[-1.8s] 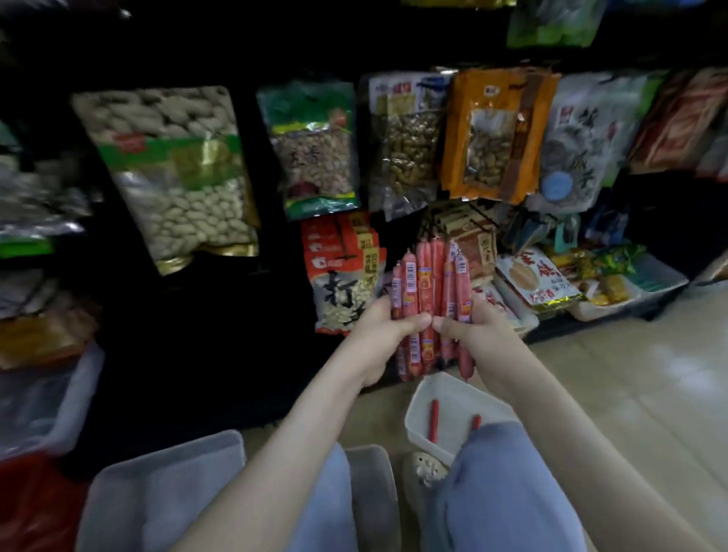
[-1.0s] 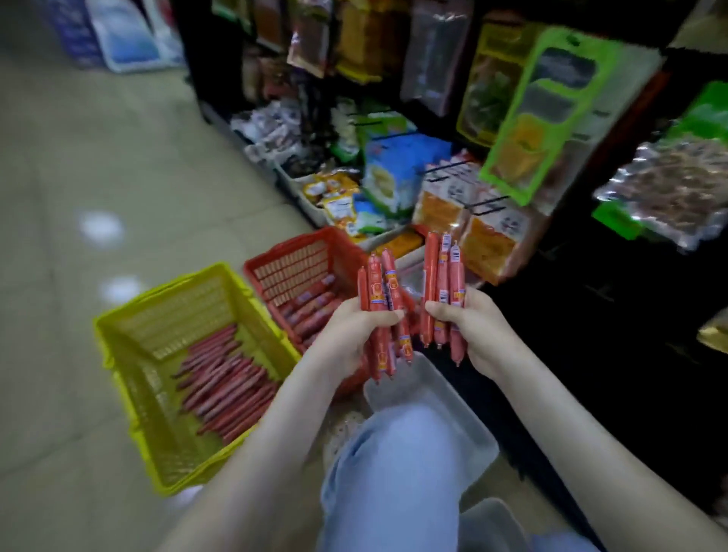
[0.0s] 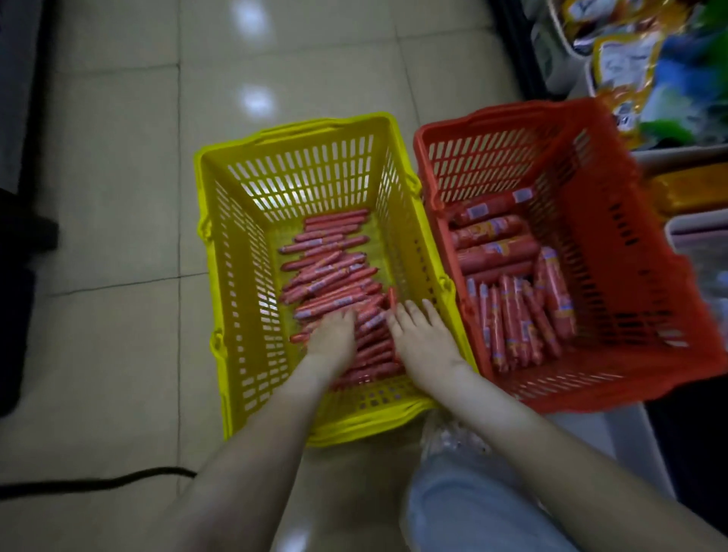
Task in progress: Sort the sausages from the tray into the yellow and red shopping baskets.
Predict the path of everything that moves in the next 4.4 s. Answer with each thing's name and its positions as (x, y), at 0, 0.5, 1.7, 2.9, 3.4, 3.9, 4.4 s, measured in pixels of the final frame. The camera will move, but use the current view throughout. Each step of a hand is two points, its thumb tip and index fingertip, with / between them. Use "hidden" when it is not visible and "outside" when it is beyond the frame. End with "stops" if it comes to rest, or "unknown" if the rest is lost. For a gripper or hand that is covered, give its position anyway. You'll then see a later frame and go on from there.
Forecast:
slim red sausage: outside outside outside hidden hidden hidden (328, 293)
thin pink sausage with printed label: outside outside outside hidden hidden hidden (465, 361)
left hand: (351, 336)/(349, 308) (575, 383)/(569, 328) outside unknown
right hand: (401, 332)/(392, 306) (655, 429)/(643, 373) outside unknown

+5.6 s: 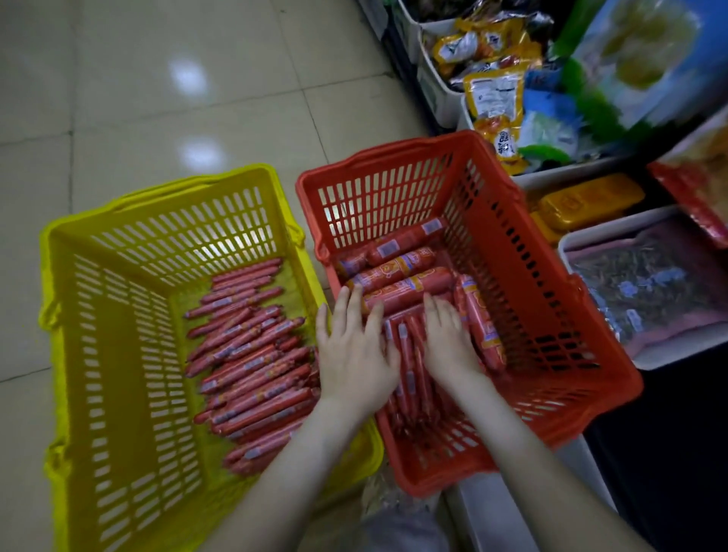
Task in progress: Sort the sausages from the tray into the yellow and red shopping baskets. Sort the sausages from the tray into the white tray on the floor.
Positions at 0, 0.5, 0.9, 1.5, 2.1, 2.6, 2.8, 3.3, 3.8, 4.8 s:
thick red sausage: (407, 291) (402, 303) (590, 383) hidden outside outside outside outside outside outside
left hand: (389, 345)/(372, 309) (387, 340)/(373, 311) (517, 397)/(496, 299) outside outside outside outside outside outside (358, 284)/(359, 271)
right hand: (429, 331)/(431, 289) (422, 313)/(420, 285) (594, 480)/(624, 365) outside outside outside outside outside outside (384, 298)/(373, 281)

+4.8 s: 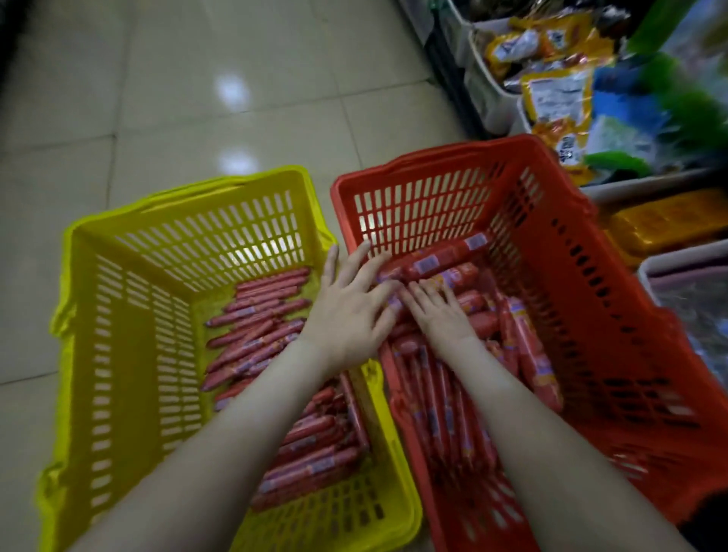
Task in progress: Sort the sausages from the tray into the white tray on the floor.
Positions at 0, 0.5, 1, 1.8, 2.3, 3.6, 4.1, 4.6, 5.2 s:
thick red sausage: (446, 281) (433, 266) (429, 254) (439, 263) (436, 269) outside outside outside outside
thick red sausage: (531, 353) (531, 353) (526, 348) (519, 340) (537, 317) outside outside outside outside
left hand: (394, 304)/(395, 288) (424, 316)/(403, 256) (451, 290)/(428, 264) (457, 301)/(432, 269) (460, 312)/(437, 279) outside outside outside outside
right hand: (419, 319)/(407, 298) (421, 286)/(436, 249) (500, 338)/(531, 291) (511, 379)/(538, 329) (545, 359)/(535, 297) outside outside outside outside

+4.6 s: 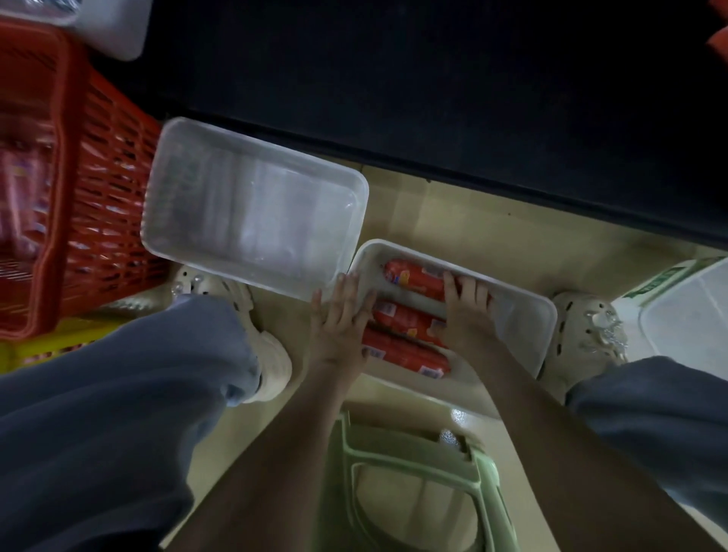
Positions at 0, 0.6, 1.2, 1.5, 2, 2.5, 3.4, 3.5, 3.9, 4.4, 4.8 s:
thick red sausage: (432, 282) (405, 293) (401, 243) stops
thick red sausage: outside outside outside outside outside outside outside outside outside (399, 207) (408, 221)
white rectangular plastic tray: (446, 328) (444, 319) (464, 270) (445, 270) stops
left hand: (376, 345)/(372, 282) (369, 378)/(351, 285) (395, 319)/(392, 259) (393, 267)/(360, 176) unknown
right hand: (431, 322)/(449, 269) (421, 354)/(436, 289) (461, 330)/(450, 294) (450, 258)/(456, 187) unknown

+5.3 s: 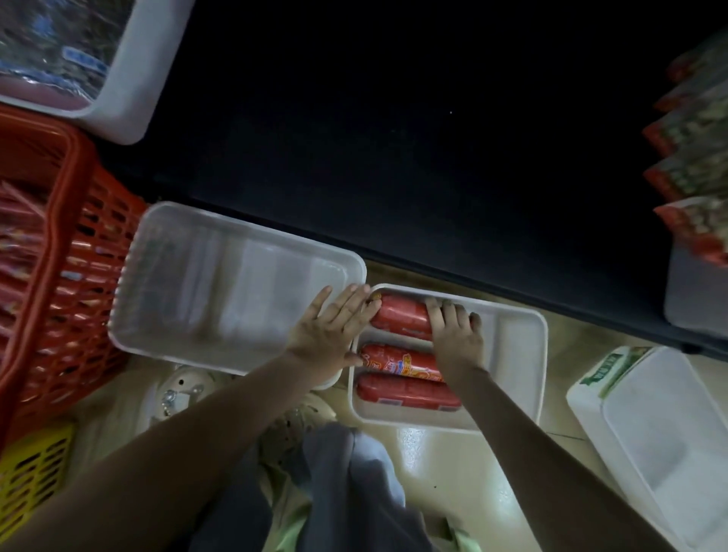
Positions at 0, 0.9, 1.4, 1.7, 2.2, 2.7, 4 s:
thick red sausage: (409, 316) (425, 326) (411, 324) stops
left hand: (359, 366)/(368, 295) (366, 360)/(383, 308) (326, 305)/(336, 271) (77, 268)/(33, 203) (17, 376)/(10, 373) outside outside
right hand: (432, 342)/(431, 290) (406, 365)/(419, 325) (374, 307)/(372, 279) (170, 240)/(165, 200) outside outside outside

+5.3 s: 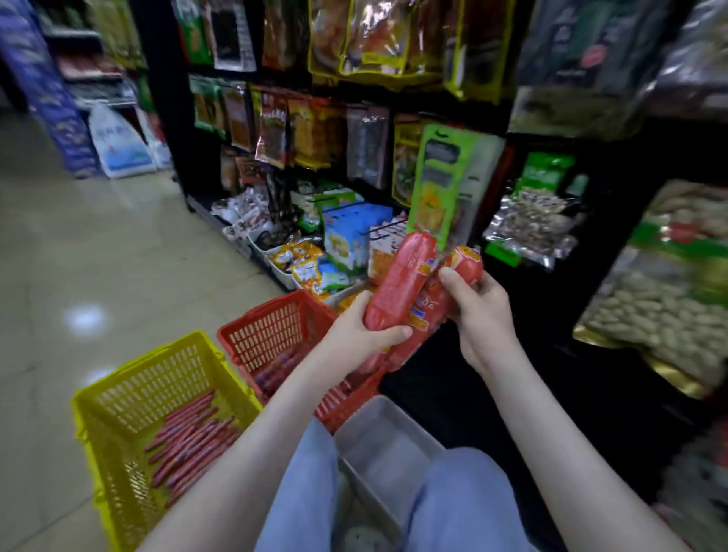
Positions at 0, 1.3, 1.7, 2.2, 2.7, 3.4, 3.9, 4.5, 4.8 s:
thick red sausage: (396, 294) (480, 404) (467, 453) (451, 510) outside (496, 549) hidden hidden hidden
thick red sausage: (432, 307) (520, 462) (499, 546) outside outside hidden hidden hidden hidden
left hand: (418, 333)/(395, 305) (499, 444)/(486, 417) (479, 480)/(467, 460) (435, 531)/(430, 506) outside/(475, 530) (475, 544)/(483, 512) (466, 428)/(467, 394) (264, 358)/(263, 340) (242, 364)/(243, 358)
right hand: (440, 271)/(441, 264) (496, 431)/(515, 414) outside/(501, 538) outside outside outside/(506, 538) (477, 433)/(488, 403) (307, 324)/(304, 298) (300, 341)/(294, 325)

